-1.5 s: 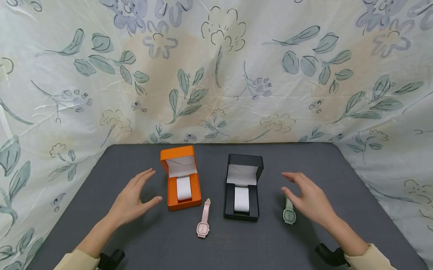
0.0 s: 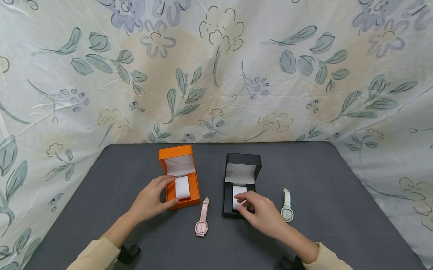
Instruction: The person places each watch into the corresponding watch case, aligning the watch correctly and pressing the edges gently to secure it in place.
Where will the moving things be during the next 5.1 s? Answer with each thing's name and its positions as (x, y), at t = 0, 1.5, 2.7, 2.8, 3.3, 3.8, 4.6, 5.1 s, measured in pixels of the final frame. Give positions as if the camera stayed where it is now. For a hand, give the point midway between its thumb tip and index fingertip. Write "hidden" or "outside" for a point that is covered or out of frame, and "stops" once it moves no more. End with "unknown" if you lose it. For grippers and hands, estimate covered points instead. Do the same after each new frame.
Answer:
pink wristwatch: (202, 227) (202, 227) (198, 228) (198, 229) (198, 227) (199, 225) (203, 217) (210, 209)
left hand: (178, 191) (183, 188) stops
right hand: (238, 204) (205, 227) (202, 231) (201, 232) (202, 231) (203, 228) (207, 218) (213, 209)

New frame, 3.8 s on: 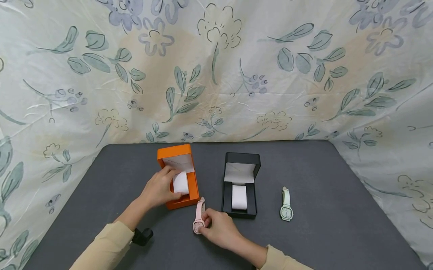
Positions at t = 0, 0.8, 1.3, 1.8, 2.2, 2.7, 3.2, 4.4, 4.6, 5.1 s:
pink wristwatch: (199, 224) (203, 216) (209, 208) (213, 205) (219, 201) (230, 193) stops
white watch cushion: (180, 183) (181, 182) (181, 184) (183, 187) (189, 192) (204, 199) (219, 201) (222, 200) stops
left hand: (182, 184) (183, 184) (182, 185) (185, 189) (191, 194) (206, 200) (222, 202) (225, 200) stops
right hand: (202, 227) (206, 217) (212, 208) (216, 205) (222, 202) (233, 194) (236, 194) (236, 199) stops

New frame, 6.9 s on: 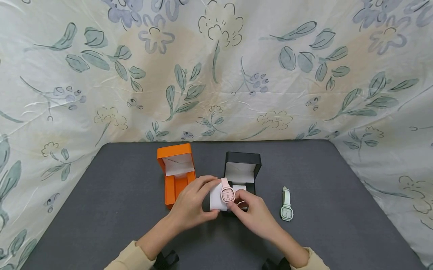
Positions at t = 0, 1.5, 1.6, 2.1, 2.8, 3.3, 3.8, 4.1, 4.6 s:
white watch cushion: (219, 197) (220, 197) (220, 197) (222, 197) (225, 199) (227, 200) (229, 198) stops
left hand: (221, 197) (222, 197) (222, 197) (224, 198) (227, 200) stops
right hand: (231, 205) (231, 208) (231, 207) (233, 196) stops

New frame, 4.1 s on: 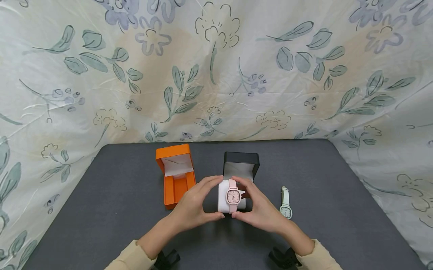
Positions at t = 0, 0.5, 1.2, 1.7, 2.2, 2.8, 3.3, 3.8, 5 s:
pink wristwatch: (233, 197) (232, 198) (231, 199) (230, 199) (228, 200) (224, 199) (226, 200) (226, 202) (219, 200)
white watch cushion: (227, 197) (228, 198) (229, 199) (229, 200) (226, 201) (223, 200) (225, 201) (225, 202) (218, 201)
right hand: (233, 197) (233, 198) (231, 199) (230, 199) (229, 198) (227, 199) (227, 201) stops

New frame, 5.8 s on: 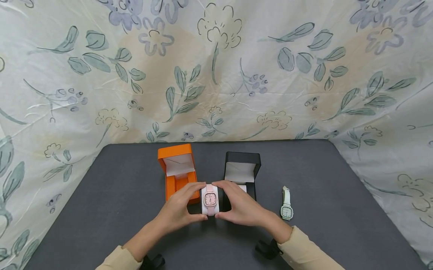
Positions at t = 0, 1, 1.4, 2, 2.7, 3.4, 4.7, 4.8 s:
pink wristwatch: (210, 200) (190, 185) (183, 182) stops
white watch cushion: (210, 200) (190, 187) (184, 184) stops
left hand: (208, 203) (188, 189) (183, 187) (180, 185) stops
right hand: (215, 201) (194, 186) (188, 183) (184, 183) stops

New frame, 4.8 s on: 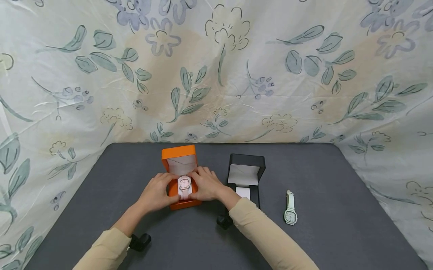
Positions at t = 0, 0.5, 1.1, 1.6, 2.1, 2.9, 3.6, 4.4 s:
left hand: (181, 188) (181, 188) (177, 186) (165, 177) (162, 163) (165, 152) (167, 157) (168, 165)
right hand: (188, 186) (189, 187) (192, 179) (200, 165) (196, 152) (191, 148) (190, 153) (191, 162)

